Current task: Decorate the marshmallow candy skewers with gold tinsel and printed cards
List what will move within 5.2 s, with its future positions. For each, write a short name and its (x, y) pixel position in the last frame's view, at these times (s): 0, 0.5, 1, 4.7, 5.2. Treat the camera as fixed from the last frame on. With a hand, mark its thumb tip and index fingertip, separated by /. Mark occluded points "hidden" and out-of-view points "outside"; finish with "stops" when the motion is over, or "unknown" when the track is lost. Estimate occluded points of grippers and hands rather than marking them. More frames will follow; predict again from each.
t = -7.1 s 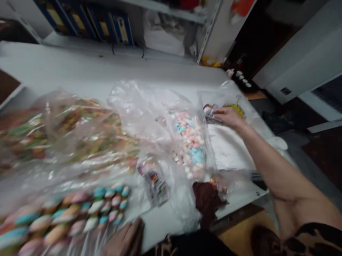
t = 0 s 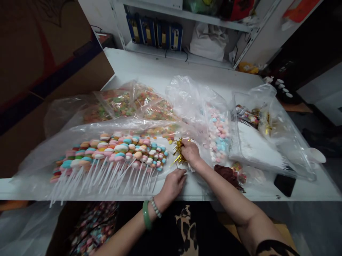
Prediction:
left hand: (184, 176)/(188, 173) (173, 171)/(176, 168) (175, 179)/(178, 176) unknown
right hand: (184, 147)/(180, 146) (182, 148)/(179, 144) (200, 159)/(194, 156) (227, 132)/(227, 133) (223, 127)/(224, 127)

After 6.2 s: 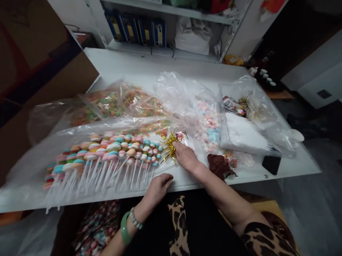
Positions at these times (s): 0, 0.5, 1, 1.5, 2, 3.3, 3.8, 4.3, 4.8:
stack of printed wrappers: (181, 137) (184, 146) (183, 149) (183, 149) (184, 148) (193, 147) (186, 161) (187, 150) (187, 150)
single printed clear wrapper: hidden hidden hidden (175, 166) (170, 178) hidden (173, 185) (170, 196) (178, 181)
left hand: (172, 181)/(175, 182) (174, 180)/(178, 178) (176, 175)/(179, 174) (173, 157)/(175, 160) (175, 173)/(175, 178) (178, 157)/(181, 156) (176, 178)/(174, 185) (178, 183)/(176, 187) (174, 182)/(173, 174)
right hand: (179, 150)/(173, 148) (187, 150)/(191, 149) (196, 148)/(194, 148) (180, 165)/(180, 167) (189, 150)/(189, 145) (195, 149)/(193, 146) (184, 155)/(184, 159) (176, 170)/(172, 171) (180, 172)/(183, 173)

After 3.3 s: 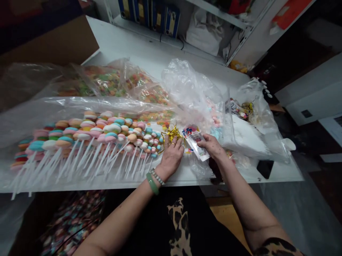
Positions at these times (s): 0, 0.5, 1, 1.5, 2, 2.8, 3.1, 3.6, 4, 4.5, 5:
stack of printed wrappers: (196, 142) (188, 156) (188, 146) stops
single printed clear wrapper: hidden (174, 179) (171, 190) (181, 175) (172, 181) (75, 204) (68, 198) (83, 181) (111, 173) (122, 185) (125, 182)
marshmallow candy skewer: hidden hidden hidden hidden hidden (128, 145) (123, 138) (143, 161) (154, 172) (155, 183) (156, 181)
left hand: (180, 150)/(183, 150) (178, 171)/(175, 178) (180, 177)/(177, 181) (178, 175)/(175, 167) (172, 172)/(168, 177) (78, 197)/(79, 195) (64, 193)/(70, 192) (78, 175)/(75, 177) (109, 166)/(107, 168) (128, 178)/(125, 174) (130, 176)/(130, 171)
right hand: (198, 144)/(196, 141) (188, 149)/(186, 152) (180, 162)/(174, 163) (184, 165)/(186, 167) (170, 178)/(173, 180) (117, 160)/(125, 164) (113, 150)/(113, 144) (161, 180)/(156, 173) (174, 186)/(170, 186) (179, 189)/(174, 192) (180, 193)/(173, 194)

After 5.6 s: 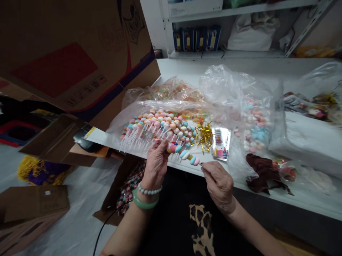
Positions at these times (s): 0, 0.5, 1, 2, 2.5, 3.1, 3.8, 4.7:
single printed clear wrapper: (166, 146) (170, 142) (174, 143) (179, 147) (182, 148) (186, 151) (184, 148) (189, 151)
marshmallow candy skewer: (186, 154) (190, 152) (191, 154) (191, 156) (192, 156) (194, 156) (189, 155) (194, 155)
left hand: (170, 139)/(166, 140) (172, 139)/(170, 140) (177, 142)/(176, 141) (183, 146)/(182, 145) (186, 149)/(187, 153) (191, 151)/(191, 154) (187, 147)/(186, 147) (194, 151)/(194, 150)
right hand: (205, 169)/(199, 168) (206, 165)/(202, 167) (208, 166)/(203, 167) (202, 166)/(200, 168) (208, 168)/(201, 166) (206, 163)/(203, 164) (202, 165)/(197, 165) (200, 158)/(196, 157)

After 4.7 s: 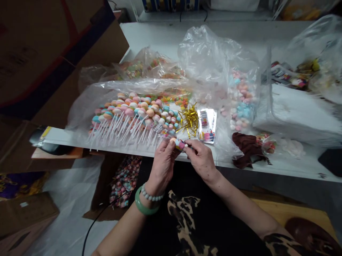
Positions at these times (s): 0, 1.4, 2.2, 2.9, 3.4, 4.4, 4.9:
single printed clear wrapper: (172, 140) (167, 137) (166, 137) (168, 137) (169, 133) (168, 135) (173, 136)
marshmallow candy skewer: (178, 144) (172, 141) (171, 140) (172, 140) (172, 137) (174, 140) (176, 139)
left hand: (177, 140)/(177, 139) (175, 139)/(174, 140) (175, 138)/(173, 137) (179, 141)/(179, 140) (180, 141)/(177, 135) (172, 135)/(174, 133) (182, 140)/(182, 139)

